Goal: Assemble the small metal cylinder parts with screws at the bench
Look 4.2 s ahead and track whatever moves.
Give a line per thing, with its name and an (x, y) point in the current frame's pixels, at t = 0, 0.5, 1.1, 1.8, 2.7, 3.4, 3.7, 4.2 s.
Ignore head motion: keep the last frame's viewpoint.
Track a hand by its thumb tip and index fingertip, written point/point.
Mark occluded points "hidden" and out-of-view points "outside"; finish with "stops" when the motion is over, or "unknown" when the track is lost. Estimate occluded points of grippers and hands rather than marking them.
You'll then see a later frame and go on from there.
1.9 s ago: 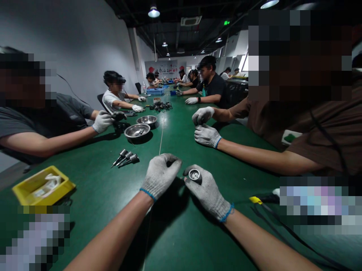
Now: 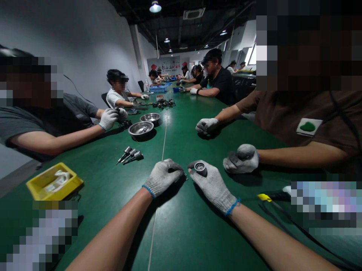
left hand: (180, 172)/(183, 174) (182, 167)/(185, 165) stops

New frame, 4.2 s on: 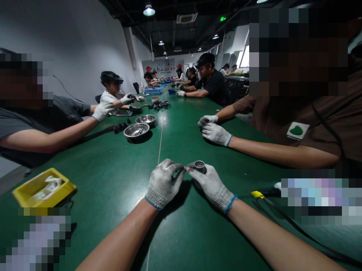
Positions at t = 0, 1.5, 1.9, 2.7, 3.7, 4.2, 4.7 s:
small metal cylinder: (200, 166) (200, 166) (200, 166) (200, 165) (196, 171) stops
left hand: (182, 170)/(183, 169) (183, 171)/(184, 169) (181, 170)/(183, 168) (180, 170)/(183, 168) (185, 167)/(189, 168) (190, 172)/(191, 175) (189, 172)/(191, 176)

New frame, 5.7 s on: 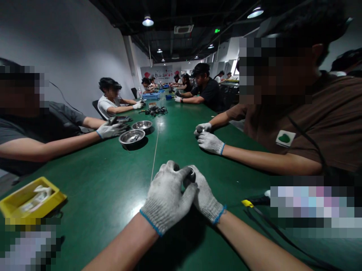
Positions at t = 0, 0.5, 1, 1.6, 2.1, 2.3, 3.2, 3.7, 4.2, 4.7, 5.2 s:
small metal cylinder: (192, 176) (189, 175) (188, 177) (187, 179) (186, 179) (186, 178) (188, 178) (187, 178) (187, 180) (186, 179) (186, 182)
left hand: (192, 184)/(191, 175) (181, 180)/(187, 173) (183, 177)/(187, 180) (181, 178)/(184, 179) (181, 177)/(184, 179) (177, 177)/(184, 180) (179, 180)/(185, 183) (180, 180)/(185, 183) (177, 180)/(182, 184) (175, 183)/(185, 183) (175, 187)/(185, 188)
right hand: (185, 169)/(187, 176) (182, 180)/(182, 176) (180, 181)/(178, 177) (179, 184)/(176, 178) (180, 183)/(177, 179) (180, 183)/(178, 179) (181, 183)/(178, 179) (182, 184)/(177, 179) stops

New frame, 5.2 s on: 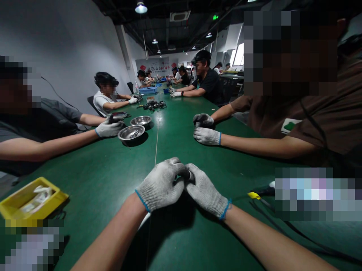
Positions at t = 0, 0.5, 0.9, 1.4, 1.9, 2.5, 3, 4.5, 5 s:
left hand: (179, 182)/(189, 182) (180, 181)/(189, 180) (181, 182)/(188, 182) (181, 181)/(185, 179) (180, 183)/(186, 183) (168, 166)/(166, 164) (183, 172)/(180, 170) (188, 174)/(194, 175) (188, 174)/(193, 175)
right hand: (184, 181)/(179, 176) (185, 181)/(180, 175) (186, 181)/(179, 176) (185, 181)/(179, 176) (186, 183)/(179, 176) (182, 173)/(184, 174) (181, 172)/(183, 175) (179, 179)/(183, 179) (179, 178)/(182, 180)

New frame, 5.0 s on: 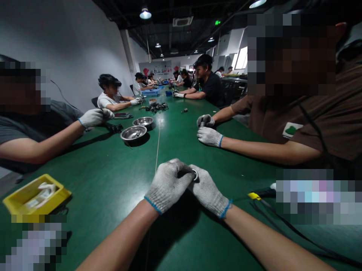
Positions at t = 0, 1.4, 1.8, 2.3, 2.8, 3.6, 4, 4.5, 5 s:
left hand: (189, 174)/(193, 175) (189, 175)/(200, 171) (189, 176)/(198, 172) (190, 181)/(197, 175) (190, 180)/(196, 174) (189, 181)/(194, 174) (189, 182)/(194, 175) (188, 180)/(193, 172) (171, 175)/(176, 172)
right hand: (179, 178)/(183, 180) (186, 174)/(185, 174) (184, 176)/(185, 175) (186, 177)/(183, 177) (186, 178)/(182, 177) (183, 179)/(181, 178) (184, 179)/(182, 179) (184, 178)/(183, 178) (183, 175)/(183, 171)

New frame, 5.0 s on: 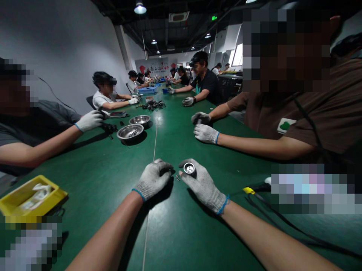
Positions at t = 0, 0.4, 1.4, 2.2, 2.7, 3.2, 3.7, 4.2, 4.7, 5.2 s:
small screw: (178, 178) (178, 178) (179, 176) (184, 165) hidden hidden hidden hidden hidden hidden
left hand: (168, 173)/(174, 170) (174, 177)/(177, 177) (176, 177)/(177, 180) (181, 165)/(184, 166) (182, 166)/(185, 167) (183, 166)/(185, 169) (175, 163)/(179, 164) (183, 177)/(187, 165) (183, 178)/(187, 168) (182, 178)/(187, 170)

